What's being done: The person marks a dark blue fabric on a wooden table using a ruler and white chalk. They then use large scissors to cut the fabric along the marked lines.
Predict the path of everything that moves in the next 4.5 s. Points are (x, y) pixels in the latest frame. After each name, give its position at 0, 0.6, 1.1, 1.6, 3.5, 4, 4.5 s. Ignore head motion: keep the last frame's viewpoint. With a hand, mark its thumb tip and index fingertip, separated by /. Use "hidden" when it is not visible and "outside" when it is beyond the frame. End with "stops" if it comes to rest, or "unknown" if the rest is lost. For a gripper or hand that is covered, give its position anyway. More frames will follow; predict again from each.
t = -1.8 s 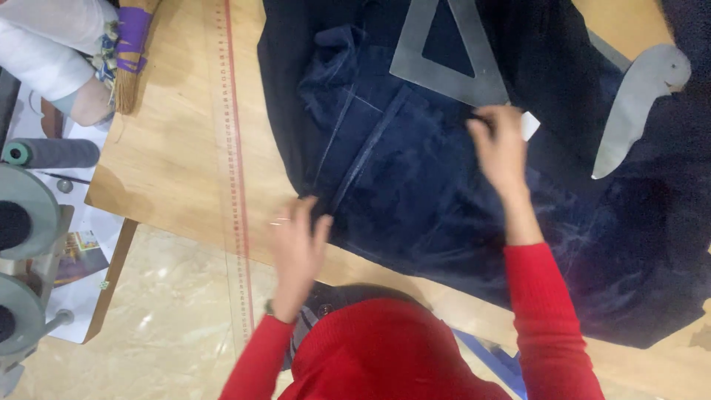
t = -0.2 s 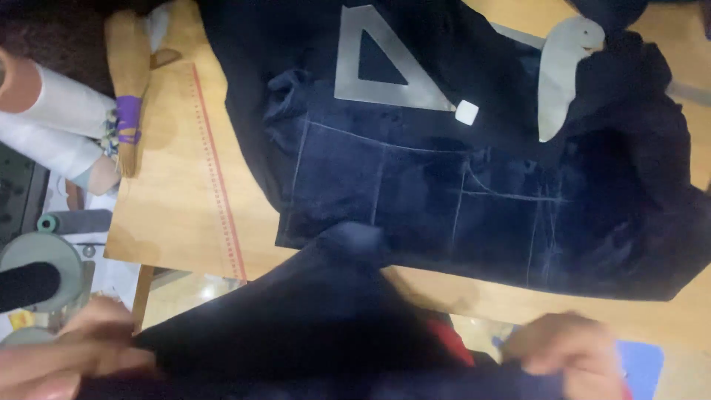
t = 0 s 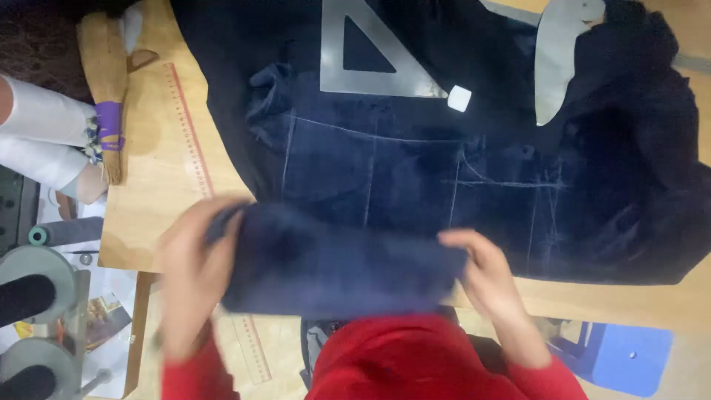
small dark blue fabric piece: (339, 264) (343, 232) (345, 232) (331, 232) (325, 228) stops
left hand: (234, 220)/(244, 206) (286, 162)/(293, 155) (287, 161)/(287, 147) (385, 202)/(373, 169) (448, 228)/(429, 193) (420, 203)/(415, 192) (413, 195)/(416, 186)
right hand: (448, 260)/(441, 246) (417, 194)/(422, 185) (423, 185)/(426, 175) (386, 219)/(383, 191) outside unknown

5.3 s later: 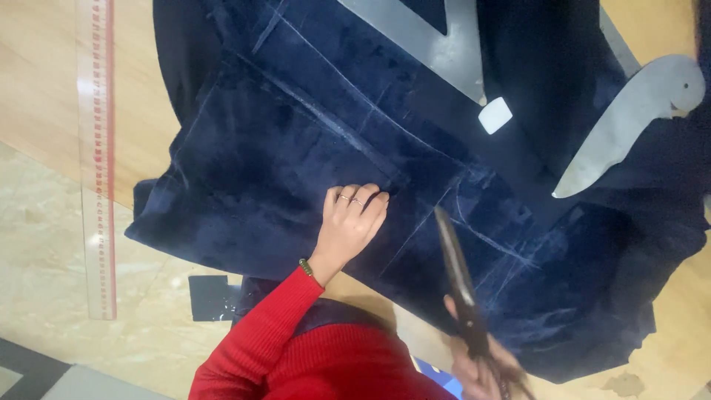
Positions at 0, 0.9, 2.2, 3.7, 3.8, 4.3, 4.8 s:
large tailor's scissors: (467, 306) (447, 229) (446, 222) (408, 186) stops
right hand: (447, 308)/(479, 375) (461, 261)/(439, 215) (456, 243)/(436, 210) (410, 204)/(390, 169) (408, 202)/(390, 168) (413, 199)/(396, 170) (410, 198)/(388, 167)

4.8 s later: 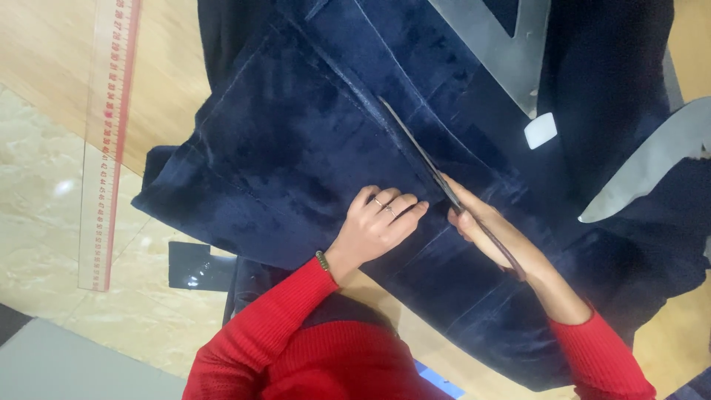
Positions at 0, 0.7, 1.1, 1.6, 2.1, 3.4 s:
small dark blue fabric piece: (284, 156) (283, 155) (281, 159) (282, 164) (284, 155) outside
large tailor's scissors: (450, 191) (437, 182) (449, 188) (483, 284) (461, 327) (366, 273)
left hand: (417, 208)/(422, 210) (414, 208)/(420, 212) (416, 211)/(420, 211) (407, 131)/(407, 135) (407, 134)/(404, 134) (51, 129)/(19, 109)
right hand: (453, 206)/(426, 167) (435, 197)/(425, 165) (460, 213)/(438, 175) (495, 330)/(457, 284) (465, 366)/(436, 314) (350, 325)/(358, 270)

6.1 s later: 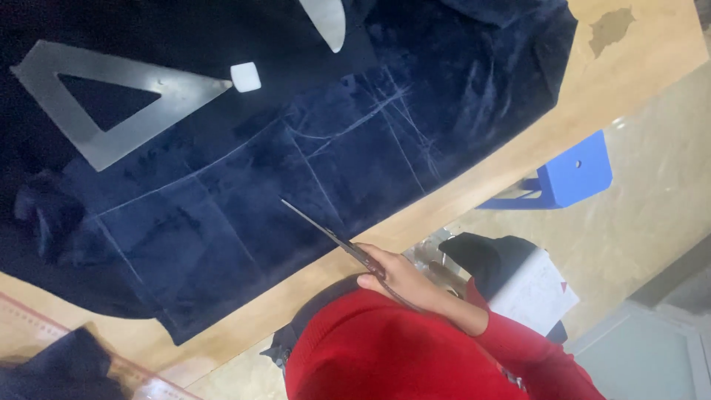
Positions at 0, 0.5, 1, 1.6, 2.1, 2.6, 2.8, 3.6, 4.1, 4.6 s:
large tailor's scissors: (355, 253) (468, 235) (490, 232) (483, 221) (477, 226) (479, 226) (476, 228) (470, 228) (455, 229) (447, 224)
right hand: (355, 280)/(351, 249) (486, 250)/(454, 239) (505, 241)/(473, 237) (495, 228)/(462, 229) (485, 235)/(460, 234) (488, 231)/(461, 231) (481, 235)/(461, 234) (475, 232)/(453, 239) (461, 231)/(441, 245) (447, 224)/(429, 237)

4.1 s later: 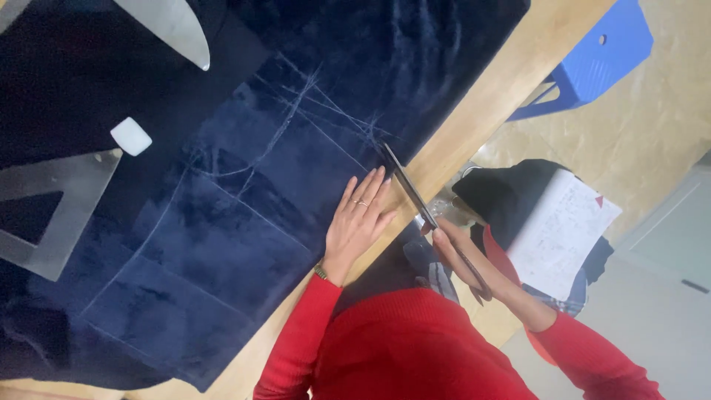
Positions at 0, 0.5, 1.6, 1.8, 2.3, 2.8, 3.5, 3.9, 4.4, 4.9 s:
large tailor's scissors: (430, 219) (415, 221) (387, 226) (383, 226) (373, 221) (375, 222) (444, 190) (442, 148) (431, 136) (432, 134)
left hand: (398, 210)/(390, 178) (395, 211)/(384, 179) (378, 212)/(369, 180) (376, 210)/(366, 179) (372, 210)/(366, 181) (371, 209)/(366, 179) (386, 179)/(373, 153) (392, 171)/(362, 133) stops
right hand: (435, 223)/(420, 238) (412, 226)/(401, 238) (389, 229)/(370, 249) (386, 230)/(365, 248) (372, 226)/(353, 246) (376, 222)/(358, 253) (453, 185)/(454, 228) (429, 149)/(439, 178) (424, 139)/(417, 155) (417, 136)/(419, 154)

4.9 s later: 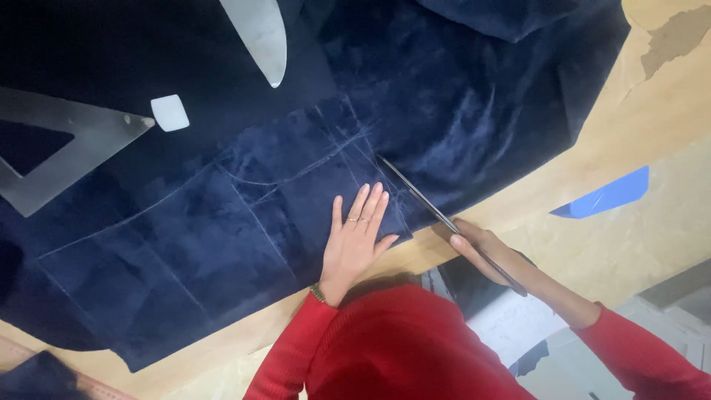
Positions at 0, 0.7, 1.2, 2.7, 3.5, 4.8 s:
large tailor's scissors: (450, 224) (433, 215) (423, 205) (418, 93) (420, 97) (400, 135)
left hand: (398, 234)/(389, 194) (398, 235)/(388, 194) (397, 236)/(388, 195) (410, 211)/(389, 163) stops
right hand: (438, 224)/(430, 234) (430, 216)/(430, 240) (418, 211)/(417, 227) (438, 113)/(426, 105) (435, 111)/(448, 90) (414, 146)/(434, 135)

